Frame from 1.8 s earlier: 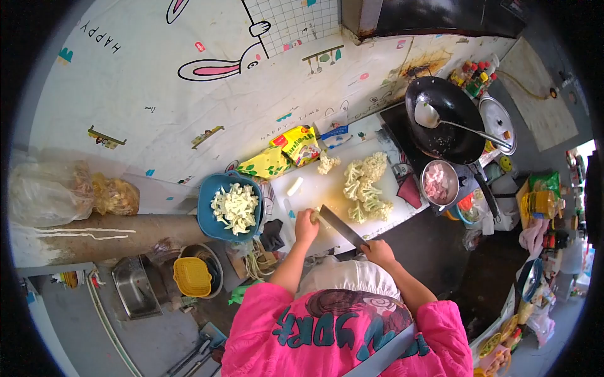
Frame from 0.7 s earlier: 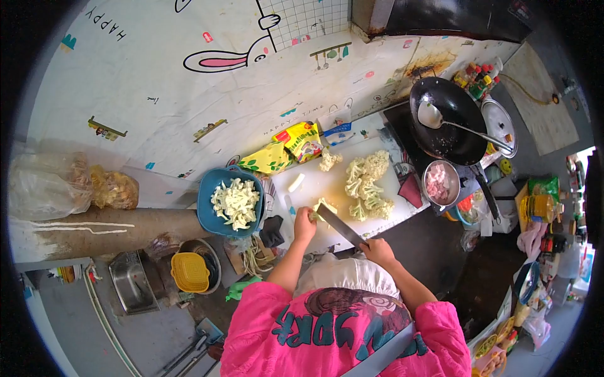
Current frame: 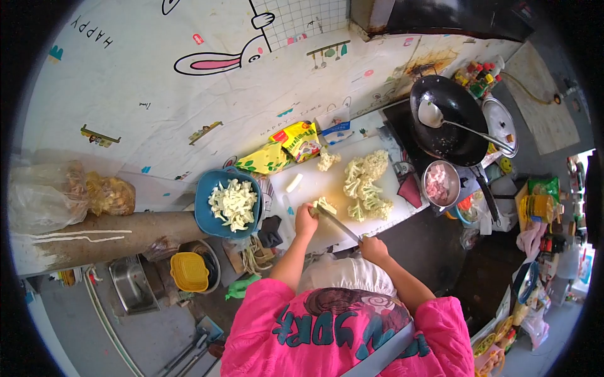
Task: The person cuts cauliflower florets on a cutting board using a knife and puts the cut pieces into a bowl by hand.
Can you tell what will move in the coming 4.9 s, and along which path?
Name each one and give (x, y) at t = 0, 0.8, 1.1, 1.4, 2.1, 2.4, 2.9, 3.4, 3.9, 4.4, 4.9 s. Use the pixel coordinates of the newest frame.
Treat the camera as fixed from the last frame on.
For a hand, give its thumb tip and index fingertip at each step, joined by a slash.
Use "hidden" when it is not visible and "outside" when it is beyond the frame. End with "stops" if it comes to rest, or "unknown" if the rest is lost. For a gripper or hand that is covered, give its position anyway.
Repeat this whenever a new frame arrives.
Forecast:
cauliflower floret: (314, 211) (312, 222) (315, 220) (313, 222) (311, 222) (309, 228) (314, 220) stops
left hand: (316, 214)/(311, 207) (311, 228)/(305, 223) (309, 224)/(307, 214) (309, 225)/(309, 215) (309, 226)/(308, 217) (304, 234)/(303, 228) (313, 228)/(308, 222) (313, 227)/(310, 224) (312, 225)/(308, 221) stops

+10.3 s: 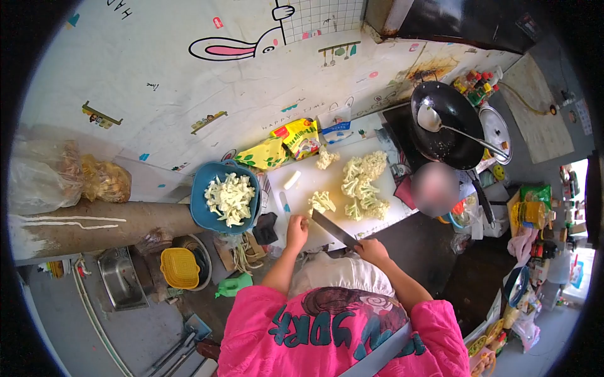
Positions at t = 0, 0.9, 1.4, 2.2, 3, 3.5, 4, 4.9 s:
kitchen cleaver: (337, 231) (357, 224) (340, 225) (327, 226) (351, 219) (354, 218) (351, 218) (343, 226)
handful of cut cauliflower pieces: (322, 202) (322, 198) (299, 211) (221, 203) hidden hidden hidden hidden
branched cauliflower floret: (327, 158) (327, 158) (327, 158) (327, 158) (327, 158) (329, 170) (318, 209) (317, 209)
left hand: (305, 224)/(305, 219) (319, 209)/(326, 194) (309, 217)/(297, 203) (232, 203)/(208, 190) (329, 176)/(321, 155) (323, 176)/(325, 167) (312, 215)/(319, 209) (311, 215)/(313, 205)
right hand: (357, 246)/(360, 247) (372, 245)/(377, 249) (357, 243)/(362, 244) (344, 244)/(350, 246) (367, 239)/(370, 241) (370, 238)/(373, 242) (365, 240)/(368, 243) (361, 245)/(365, 248)

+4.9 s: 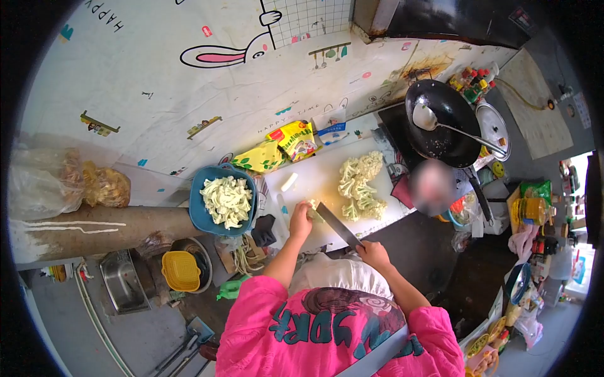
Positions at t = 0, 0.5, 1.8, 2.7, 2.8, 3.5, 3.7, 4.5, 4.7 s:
branched cauliflower floret: (314, 210) (311, 208) (312, 203) (322, 197) (321, 197) (316, 199) (314, 202) (324, 204) (322, 203)
left hand: (308, 217)/(310, 207) (307, 218)/(311, 205) (309, 215)/(309, 201) (317, 196)/(318, 188) (316, 196)/(317, 190) (313, 203)/(311, 202) (311, 206)/(310, 202) (317, 202)/(319, 195) (317, 202)/(316, 198)

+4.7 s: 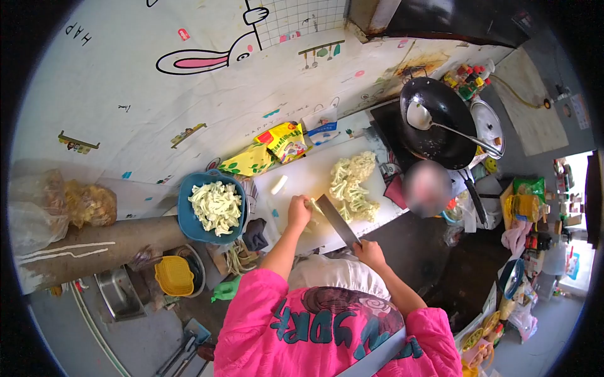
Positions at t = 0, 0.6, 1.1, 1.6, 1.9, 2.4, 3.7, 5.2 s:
kitchen cleaver: (338, 221) (339, 222) (335, 223) (331, 219) (330, 218) (330, 229) (321, 233) (321, 232)
branched cauliflower floret: (313, 205) (313, 209) (311, 212) (304, 216) (296, 223) (300, 225) (292, 219) (292, 221)
left hand: (308, 206)/(308, 201) (307, 207)/(308, 203) (305, 209)/(305, 208) (301, 212)/(299, 205) (296, 227)/(287, 213) (301, 232)/(294, 217) (294, 222)/(289, 221) (295, 225)/(290, 220)
right hand: (354, 244)/(360, 248) (355, 244)/(361, 249) (350, 245)/(356, 249) (346, 241)/(351, 243) (345, 238)/(349, 240) (348, 249)/(354, 251) (343, 250)/(348, 251) (342, 248)/(348, 250)

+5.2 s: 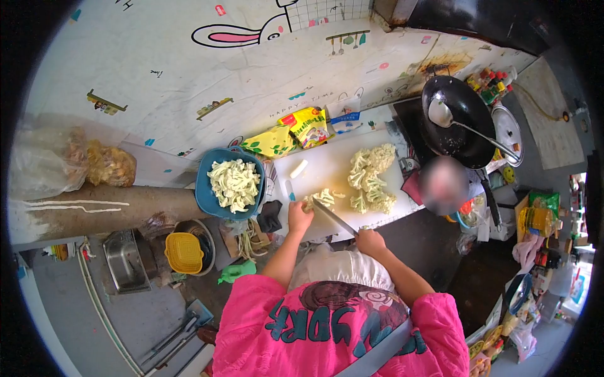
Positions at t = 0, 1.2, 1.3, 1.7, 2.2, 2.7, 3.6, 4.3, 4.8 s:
branched cauliflower floret: (308, 205) (308, 206) (308, 206) (306, 214) (309, 210) (307, 210) (303, 210) (306, 212) (302, 218)
left hand: (311, 209)/(306, 204) (310, 210)/(306, 206) (311, 209)/(306, 205) (306, 220)/(301, 214) (307, 215)/(303, 209) (306, 214)/(302, 209) (303, 215)/(300, 204) (302, 218)/(305, 210) (304, 223)/(299, 217)

